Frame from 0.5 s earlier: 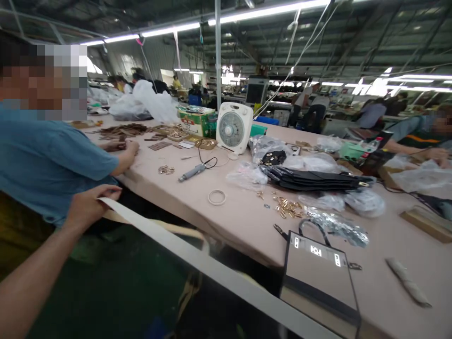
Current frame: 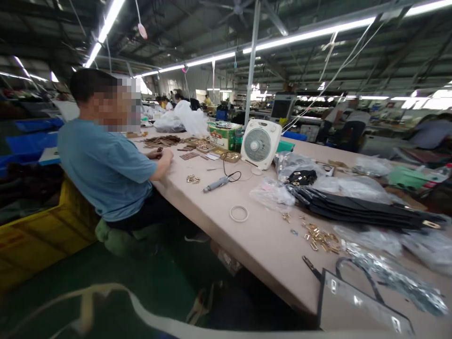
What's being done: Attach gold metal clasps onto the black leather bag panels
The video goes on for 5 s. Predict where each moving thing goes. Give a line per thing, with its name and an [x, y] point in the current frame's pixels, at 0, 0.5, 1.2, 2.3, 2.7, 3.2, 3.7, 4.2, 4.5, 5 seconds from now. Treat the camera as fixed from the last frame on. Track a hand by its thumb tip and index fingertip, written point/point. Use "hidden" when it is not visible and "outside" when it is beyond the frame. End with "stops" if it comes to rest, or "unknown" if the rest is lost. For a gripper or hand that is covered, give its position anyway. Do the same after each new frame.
long white tape strip: [248, 283] [273, 277] [353, 305] [330, 287] [293, 262] [223, 227] [186, 216] [246, 274] [244, 273] [314, 292]
tan tape backing strip: hidden hidden hidden hidden [306, 274] [251, 257] [229, 263] [218, 297] hidden hidden

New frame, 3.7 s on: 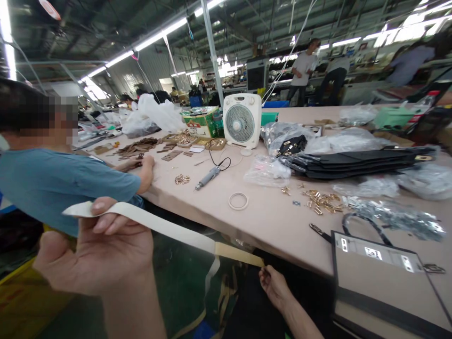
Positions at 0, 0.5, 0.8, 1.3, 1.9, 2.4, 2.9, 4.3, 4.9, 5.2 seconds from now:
long white tape strip: [173, 231] [255, 282] [253, 276] [332, 273] [341, 275] [335, 265] [348, 279] [256, 270] [241, 274] [241, 275]
tan tape backing strip: [239, 254] [235, 294] hidden hidden hidden hidden hidden hidden hidden hidden
left hand: [68, 220]/[93, 214] [282, 229]/[292, 212] [303, 253]/[324, 221] [328, 278]/[370, 246] [342, 276]/[348, 283] [340, 258]/[337, 269] [357, 275]/[352, 285] [337, 260]/[331, 237] [331, 266]/[335, 233] [333, 268]/[341, 240]
right hand: [259, 263]/[264, 267] [256, 283]/[252, 280] [300, 290]/[294, 286] [339, 280]/[333, 273] [352, 281]/[351, 285] [382, 329]/[381, 328] [445, 260]/[443, 263] [401, 245]/[398, 243] [341, 271]/[328, 252] [343, 272]/[329, 259]

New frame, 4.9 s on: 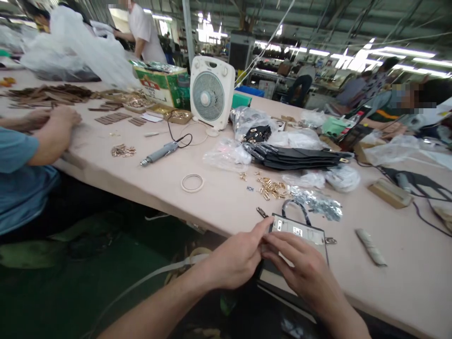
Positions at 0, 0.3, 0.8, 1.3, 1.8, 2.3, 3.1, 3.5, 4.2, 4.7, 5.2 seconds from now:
long white tape strip: [162, 270] [163, 271] [167, 273] [261, 255] [254, 258] [251, 251] [148, 282] [150, 281] [149, 283] [156, 282] [148, 277]
left hand: [262, 251]/[272, 219] [263, 253]/[276, 226] [273, 254]/[273, 264] [262, 247]/[262, 256] [261, 250]/[263, 259] [257, 244]/[259, 250] [253, 250]/[264, 219] [256, 255]/[269, 228] [262, 256]/[264, 262] [256, 262]/[254, 270] [249, 255]/[249, 264]
right hand: [269, 255]/[262, 238] [271, 255]/[261, 244] [277, 259]/[272, 261] [319, 228]/[316, 230] [302, 226]/[299, 229] [296, 226]/[297, 212] [307, 233]/[306, 223] [264, 255]/[256, 248] [270, 267]/[264, 270] [292, 221]/[289, 224] [282, 221]/[279, 225]

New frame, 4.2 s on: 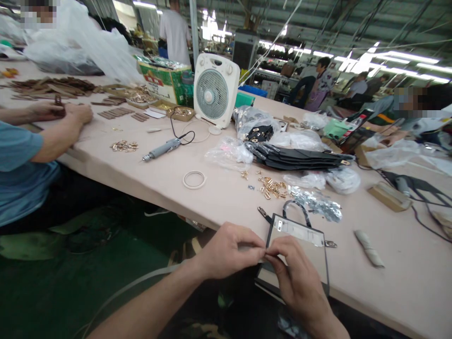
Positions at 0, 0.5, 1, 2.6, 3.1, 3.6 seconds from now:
black bag panel with beige lining: [299, 252] [299, 252] [299, 252] [318, 259] [370, 291] outside
left hand: [266, 251]/[267, 257] [259, 258]/[256, 266] [252, 251]/[251, 259] unknown
right hand: [273, 262]/[267, 265] [294, 220]/[291, 223] [284, 220]/[281, 223] [281, 277]/[302, 260] [300, 287]/[339, 284] outside

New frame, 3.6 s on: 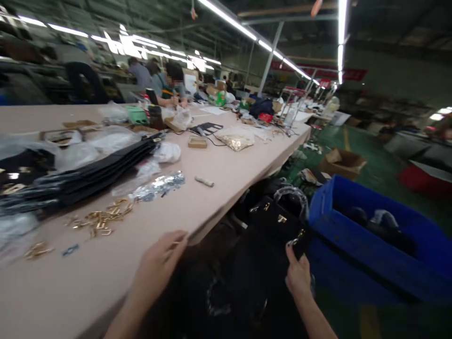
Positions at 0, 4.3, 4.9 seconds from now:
black leather bag panel with handle: hidden [134, 270] [124, 274]
left hand: [186, 246]/[188, 238] [102, 298]/[109, 277] [112, 292]/[118, 274]
right hand: [289, 246]/[290, 239] [178, 239]/[180, 229] [108, 219]/[107, 217]

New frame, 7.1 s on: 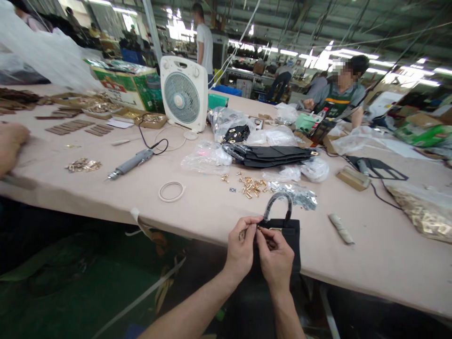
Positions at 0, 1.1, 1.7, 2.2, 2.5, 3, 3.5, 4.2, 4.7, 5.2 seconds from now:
black leather bag panel with handle: [272, 252] [257, 251] [268, 256] [262, 259] [266, 260] [266, 260] [267, 259] [262, 259] [271, 250] hidden
gold metal clasp: hidden [248, 191] [297, 210] [280, 235] [280, 226] [283, 227] [282, 229] [277, 227] hidden hidden
left hand: [254, 224]/[258, 221] [235, 229]/[241, 229] [264, 228]/[266, 224] [282, 222]/[275, 230] [275, 216]/[275, 220] [274, 222]/[269, 215] [275, 223]/[270, 216] [274, 224]/[271, 218] [271, 224]/[268, 220] unknown
right hand: [259, 233]/[259, 230] [247, 194]/[249, 197] [300, 214]/[300, 209] [282, 238]/[279, 234] [284, 230]/[281, 228] [284, 231]/[282, 227] [285, 235]/[282, 231] [279, 236]/[276, 228] [271, 194]/[268, 190] [234, 182]/[230, 173]

